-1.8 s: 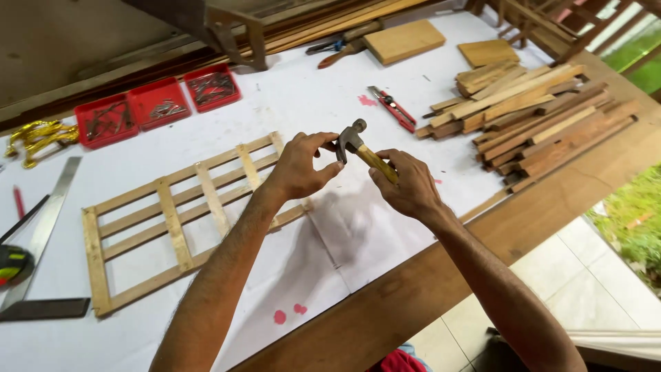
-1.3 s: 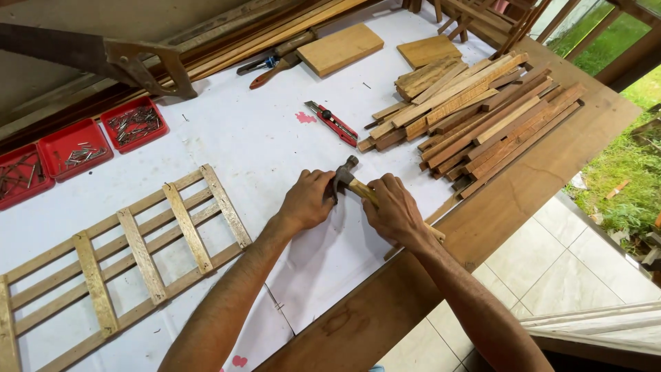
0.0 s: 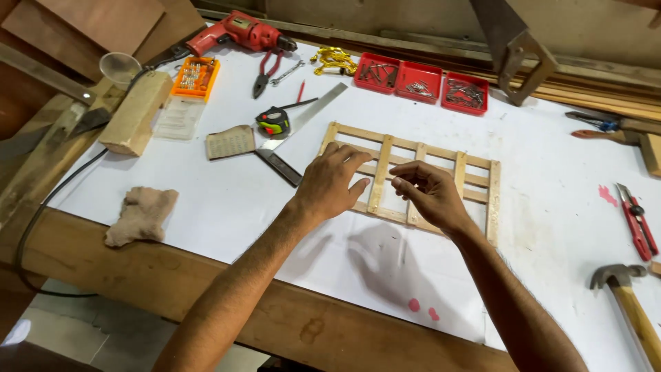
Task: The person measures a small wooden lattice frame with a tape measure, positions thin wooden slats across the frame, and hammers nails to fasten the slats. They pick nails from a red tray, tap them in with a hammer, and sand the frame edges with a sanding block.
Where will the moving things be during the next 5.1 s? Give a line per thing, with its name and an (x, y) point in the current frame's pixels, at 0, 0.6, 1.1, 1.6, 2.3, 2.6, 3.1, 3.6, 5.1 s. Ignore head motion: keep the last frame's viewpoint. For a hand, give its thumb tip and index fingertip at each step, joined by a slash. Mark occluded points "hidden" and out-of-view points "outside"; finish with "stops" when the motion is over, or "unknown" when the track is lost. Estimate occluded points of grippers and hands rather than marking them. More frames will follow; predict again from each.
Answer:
folded piece of sandpaper: (230, 142) (230, 142) (232, 141) (277, 128) (397, 146) (433, 136) (472, 173) (447, 192) (451, 179)
left hand: (367, 183)/(368, 158) (233, 161)/(222, 136) (235, 154)/(220, 136) (260, 121)/(256, 131) (392, 146)/(394, 146) (424, 130)/(420, 137) (465, 174)/(462, 163) (454, 202)/(450, 157) (439, 190)/(439, 180)
right hand: (397, 183)/(392, 173) (276, 162)/(276, 150) (264, 170)/(266, 154) (297, 136)/(305, 107) (419, 131)/(413, 126) (462, 128)/(460, 126) (481, 203)/(496, 149) (464, 217)/(456, 189) (477, 193)/(455, 176)

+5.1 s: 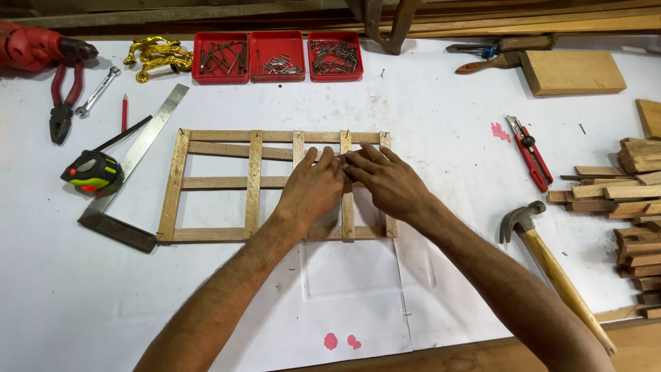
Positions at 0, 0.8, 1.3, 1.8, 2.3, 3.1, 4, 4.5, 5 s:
folded piece of sandpaper: (344, 165) (346, 162) (344, 170) (343, 152) (342, 166) (346, 144) (348, 179) (218, 216) (47, 289)
left hand: (333, 184)/(331, 172) (330, 178)/(335, 157) (327, 190)/(328, 176) (333, 178)/(332, 159) (324, 189)/(323, 181) (332, 159)/(329, 156) (329, 180)/(330, 177) (160, 188)/(156, 187) (1, 289)/outside
right hand: (373, 175)/(346, 163) (364, 177)/(348, 156) (373, 188)/(346, 169) (359, 171)/(346, 149) (371, 186)/(346, 166) (368, 162)/(348, 143) (367, 184)/(359, 173) (226, 184)/(220, 177) (54, 274)/(53, 259)

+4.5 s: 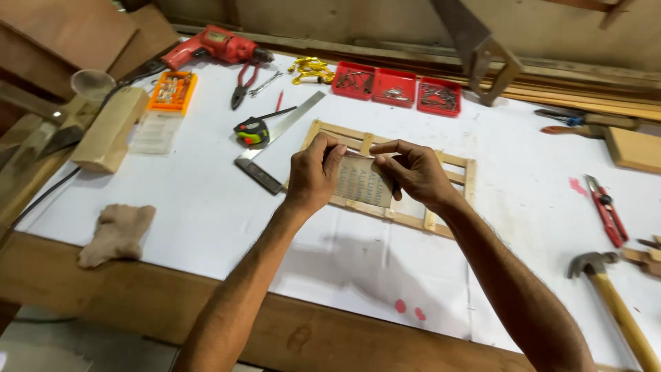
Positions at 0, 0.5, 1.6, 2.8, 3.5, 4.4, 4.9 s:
folded piece of sandpaper: (362, 180) (221, 205) stops
wooden lattice frame: (384, 181) (384, 181) (384, 181) (383, 193) (440, 196) (450, 186) (450, 186)
left hand: (344, 146)/(336, 147) (206, 194)/(193, 180) (330, 165)/(323, 150) (413, 194)/(407, 180) (472, 202)/(464, 183) (356, 184)/(354, 167) (358, 184)/(359, 171)
right hand: (380, 156)/(371, 154) (235, 195)/(233, 187) (353, 174)/(355, 163) (474, 215)/(485, 193) (533, 218)/(547, 202) (395, 165)/(396, 153) (397, 164)/(399, 161)

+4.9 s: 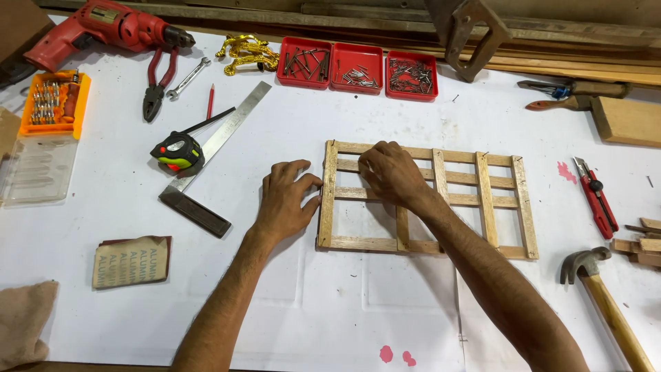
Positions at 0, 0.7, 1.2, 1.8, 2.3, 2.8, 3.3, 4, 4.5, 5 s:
left hand: (318, 202)/(318, 185) (333, 190)/(323, 172) (335, 188)/(326, 171) (333, 189)/(324, 173) (333, 187)/(324, 170) (321, 173)/(318, 170) (396, 203)/(391, 197) (402, 87)/(398, 73) (407, 87)/(405, 82) (414, 75)/(412, 75)
right hand: (363, 170)/(364, 165) (367, 181)/(367, 171) (367, 182)/(369, 171) (367, 182)/(370, 174) (368, 179)/(370, 170) (432, 204)/(441, 173) (511, 199)/(514, 177) (456, 101)/(454, 95) (453, 90)/(450, 88) (453, 92)/(451, 91)

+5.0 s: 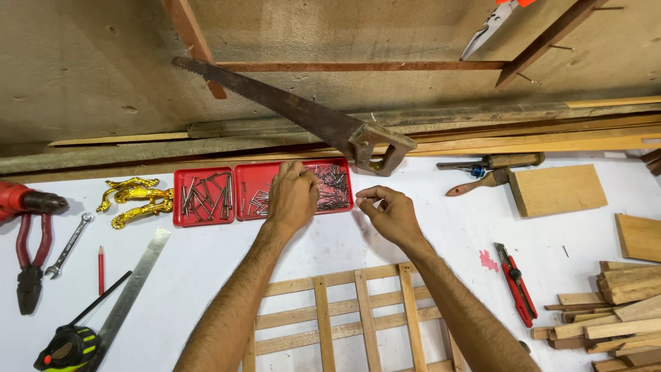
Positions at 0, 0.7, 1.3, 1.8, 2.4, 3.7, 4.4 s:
claw hammer with wooden handle: outside outside outside outside outside (329, 336) (326, 327)
small metal nail: hidden (360, 266) outside outside outside (213, 356) (234, 337)
left hand: (316, 188)/(315, 186) (356, 269)/(350, 265) outside outside outside/(527, 371) (213, 361)/(214, 357) (230, 342)/(233, 336)
right hand: (360, 203)/(359, 198) (374, 274)/(365, 275) outside outside outside (280, 356)/(293, 350) (287, 335)/(294, 329)

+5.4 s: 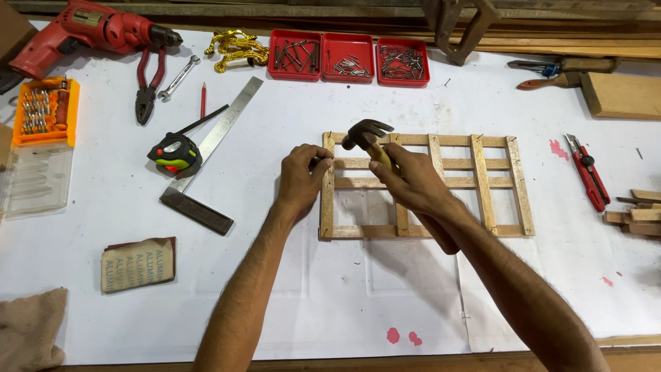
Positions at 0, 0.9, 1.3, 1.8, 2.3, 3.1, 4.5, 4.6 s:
claw hammer with wooden handle: (403, 186) (393, 183) (387, 197) (397, 175) (402, 173) (400, 163) (410, 163) (406, 166)
left hand: (332, 161)/(330, 159) (331, 165)/(329, 163) (329, 167)/(327, 162) (326, 180)/(326, 143) stops
right hand: (374, 166)/(377, 159) (365, 162)/(370, 156) (357, 181)/(361, 178) (374, 162)/(378, 145) (377, 157)/(381, 152) (376, 151)/(376, 143) (383, 149)/(385, 143) (381, 155)/(381, 148)

